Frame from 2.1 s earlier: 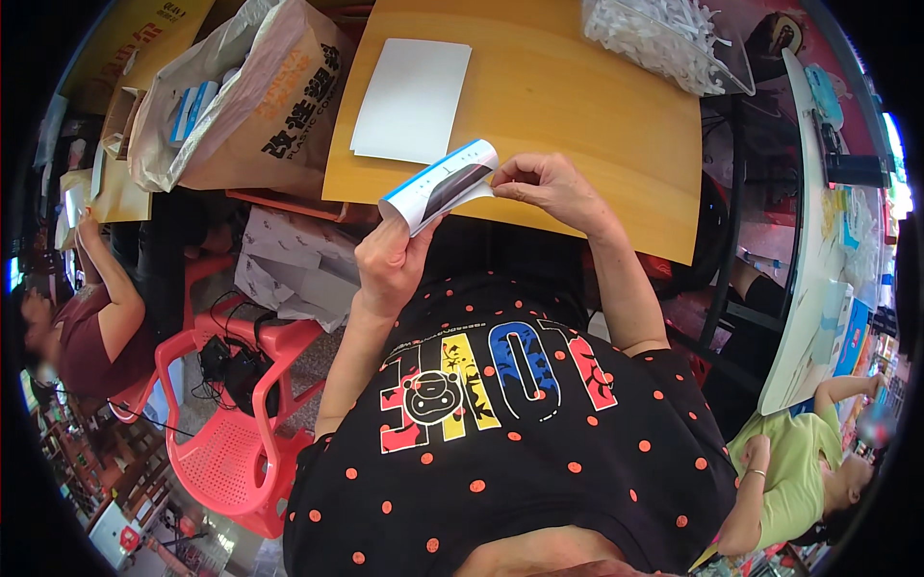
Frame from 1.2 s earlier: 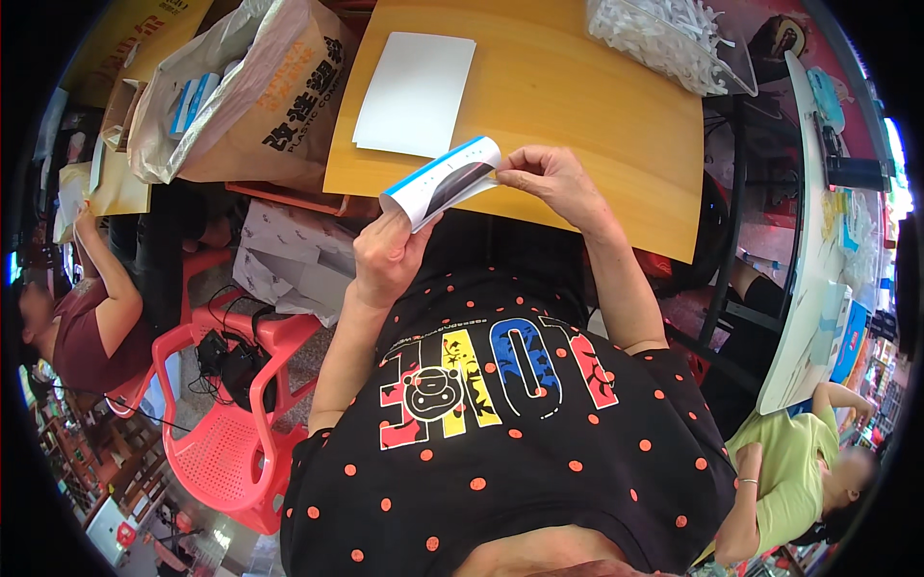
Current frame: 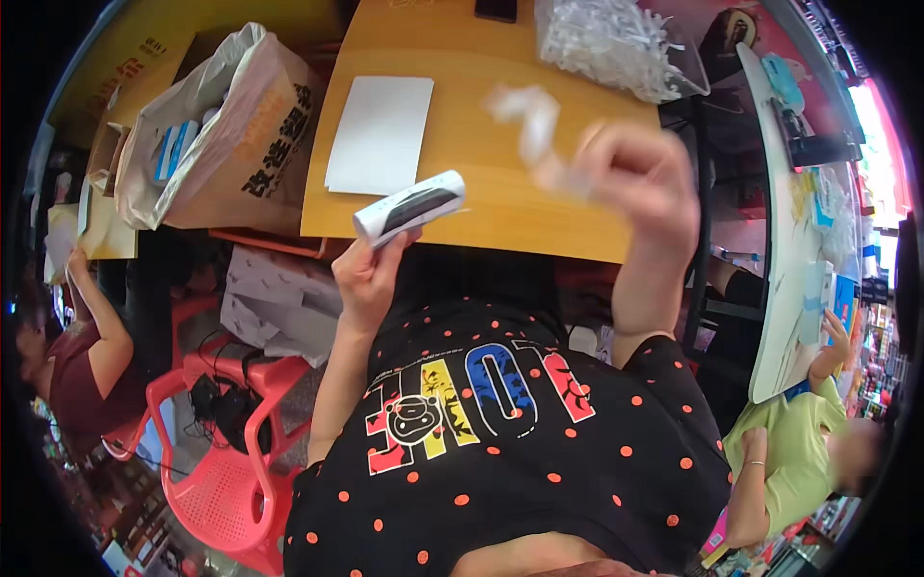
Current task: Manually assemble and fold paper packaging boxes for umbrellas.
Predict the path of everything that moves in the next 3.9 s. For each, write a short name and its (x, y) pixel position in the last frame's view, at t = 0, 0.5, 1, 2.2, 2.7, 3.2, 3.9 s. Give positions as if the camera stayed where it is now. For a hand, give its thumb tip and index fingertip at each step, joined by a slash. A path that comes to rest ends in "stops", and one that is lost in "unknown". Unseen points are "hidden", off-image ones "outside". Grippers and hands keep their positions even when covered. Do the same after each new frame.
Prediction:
printed umbrella paper sleeve: (411, 208) (394, 204) (410, 197) (423, 203) (349, 187) hidden hidden
left hand: (402, 235)/(401, 212) (364, 221)/(379, 212) (378, 210)/(395, 203) (400, 215)/(408, 210) (310, 218)/(318, 228) (224, 159)/(196, 146) (332, 229)/(349, 221)
right hand: (592, 182)/(587, 180) (651, 52)/(652, 50) (465, 194)/(472, 189) (457, 193)/(446, 191) (491, 182)/(469, 190) (466, 201)/(462, 186) (434, 184)/(424, 169)

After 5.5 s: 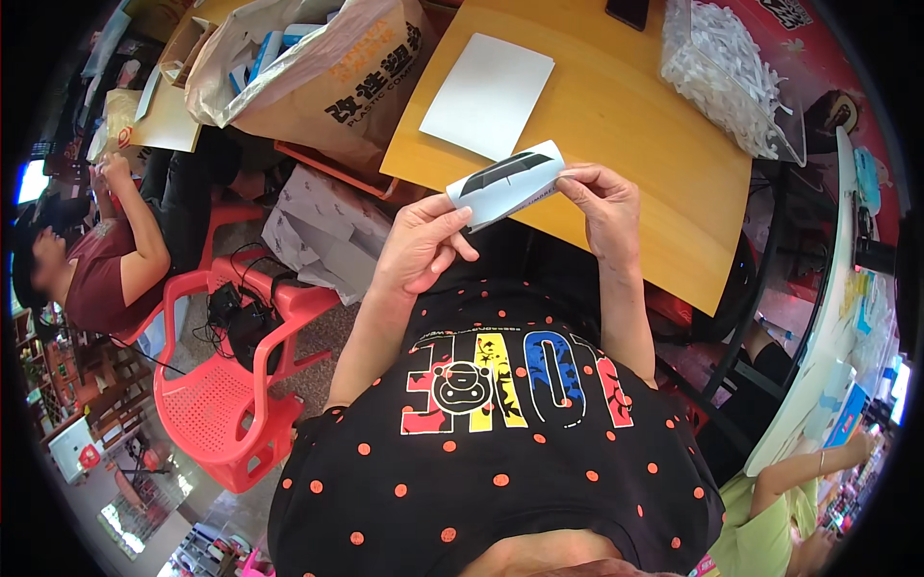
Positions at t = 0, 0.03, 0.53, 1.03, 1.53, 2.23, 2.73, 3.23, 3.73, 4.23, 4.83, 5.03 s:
printed umbrella paper sleeve: (505, 186) (507, 185) (502, 182) (501, 190) (504, 193) (502, 195) (500, 190) (498, 193) (498, 195) (485, 183) (487, 163) (485, 162)
left hand: (462, 211)/(476, 201) (463, 212)/(477, 202) (477, 210)/(477, 207) (470, 204)/(477, 210) (470, 205)/(482, 202) (480, 204)/(495, 195) (476, 197)/(494, 192) (475, 198)/(494, 192) (484, 208)/(495, 195) (478, 204)/(485, 189) (486, 187)/(490, 168) (485, 184)/(486, 162)
right hand: (563, 181)/(562, 173) (563, 181)/(564, 173) (553, 181)/(557, 175) (549, 184)/(548, 179) (550, 189)/(546, 181) (548, 189)/(544, 182) (545, 188)/(541, 183) (537, 194)/(533, 188) (535, 193)/(532, 186) (541, 196)/(546, 191) (540, 182)/(539, 173) (540, 178)/(539, 168)

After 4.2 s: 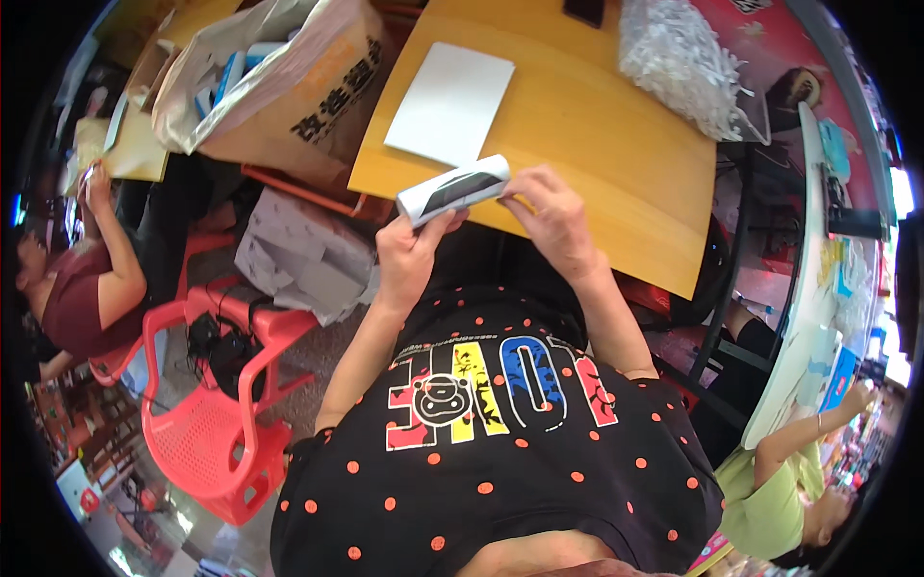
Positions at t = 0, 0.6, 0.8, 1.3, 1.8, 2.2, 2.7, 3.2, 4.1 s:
printed umbrella paper sleeve: (453, 190) (454, 170) (453, 169) (453, 172) (455, 174) (453, 181) (454, 183) (455, 187) (450, 178)
left hand: (448, 211)/(453, 196) (455, 194)/(457, 175) (454, 190)/(453, 170) (454, 196)/(453, 176) (455, 200)/(453, 180) (454, 204)/(450, 187) (453, 207)/(449, 186) (453, 208)/(451, 192) (446, 202)/(447, 185)
right hand: (509, 198)/(514, 193) (508, 184)/(506, 176) (507, 181)/(506, 170) (507, 180)/(511, 176) (519, 172)/(517, 173) (511, 187)/(513, 193) (511, 184)/(507, 184) (505, 189)/(508, 195) (508, 187)/(513, 182)

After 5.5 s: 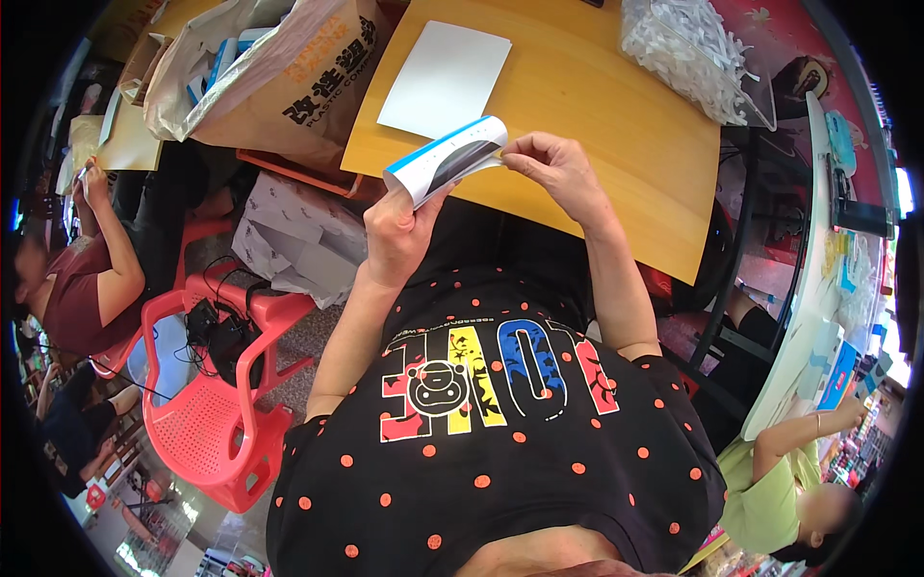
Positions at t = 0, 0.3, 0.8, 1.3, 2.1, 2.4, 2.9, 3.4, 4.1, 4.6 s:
printed umbrella paper sleeve: (446, 160) (446, 166) (448, 166) (448, 162) (450, 152) (449, 150) (461, 148) (463, 155) (483, 162) (350, 166)
left hand: (442, 184)/(442, 168) (443, 188)/(441, 171) (443, 192)/(442, 174) (448, 184)/(446, 168) (429, 168)/(444, 161) (424, 157)/(436, 152) (442, 156)/(455, 151) (448, 163)/(458, 158) (427, 170)/(435, 174) (291, 202)/(302, 201)
right hand: (507, 157)/(506, 155) (500, 172)/(499, 172) (504, 174)/(508, 179) (499, 183)/(505, 159) (755, 56)/(757, 49) (602, 105)/(607, 98) (520, 147)/(526, 149) (499, 157)/(504, 142) (527, 154)/(510, 157) (601, 194)/(589, 203)

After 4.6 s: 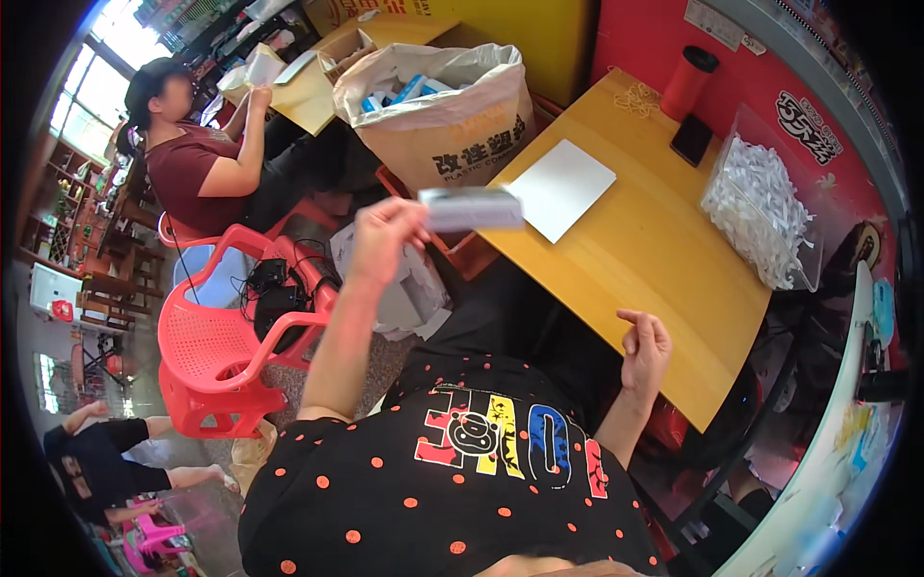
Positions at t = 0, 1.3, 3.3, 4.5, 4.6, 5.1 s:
printed umbrella paper sleeve: (559, 188) (559, 188) (559, 188) (560, 278) (559, 281) (564, 268)
left hand: (419, 210)/(426, 214) (406, 165)/(416, 158) (443, 320)/(440, 330) (528, 270)/(546, 275) (530, 279)/(546, 283) (523, 265)/(536, 269)
right hand: (644, 314)/(632, 319) (500, 49)/(495, 45) (562, 242)/(565, 226) (613, 282)/(606, 281) (608, 277)/(600, 276) (606, 268)/(606, 263)

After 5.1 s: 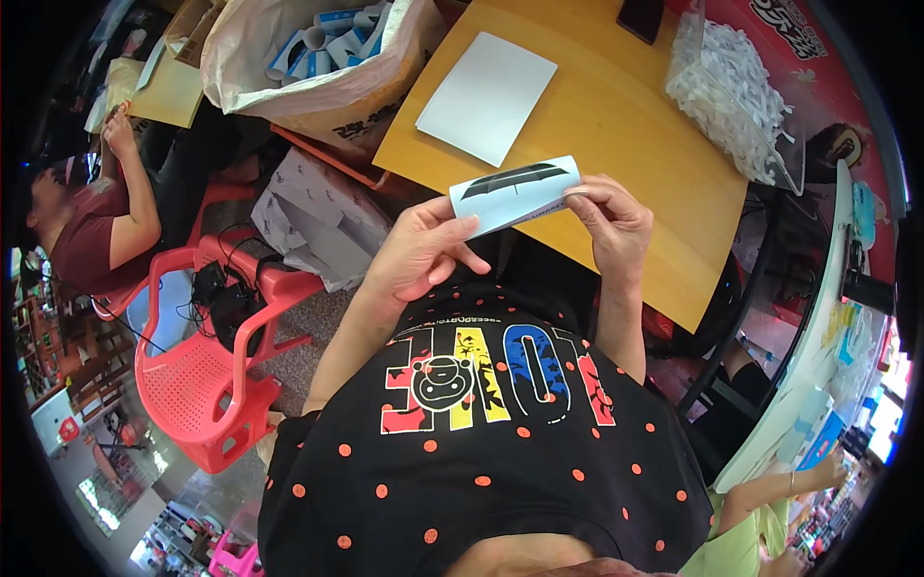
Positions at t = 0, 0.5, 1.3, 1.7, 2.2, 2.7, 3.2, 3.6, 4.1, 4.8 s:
printed umbrella paper sleeve: (515, 195) (503, 188) (505, 192) (496, 192) (495, 194) (483, 184) (474, 187) (476, 174) stops
left hand: (468, 216)/(485, 212) (470, 206)/(486, 190) (466, 198)/(485, 192) (457, 196)/(480, 192) (464, 201)/(483, 198) (463, 200)/(473, 190) (465, 207)/(471, 195) (472, 197)/(477, 182) (473, 193)/(478, 180) (473, 202)/(474, 184)
right hand: (571, 197)/(570, 190) (556, 192)/(565, 194) (548, 186)/(549, 176) (540, 188)/(539, 179) (521, 196)/(515, 190) (532, 191)/(535, 177) (529, 207)/(530, 198) (527, 197)/(527, 187) (528, 190)/(532, 186) (526, 189)/(532, 184)

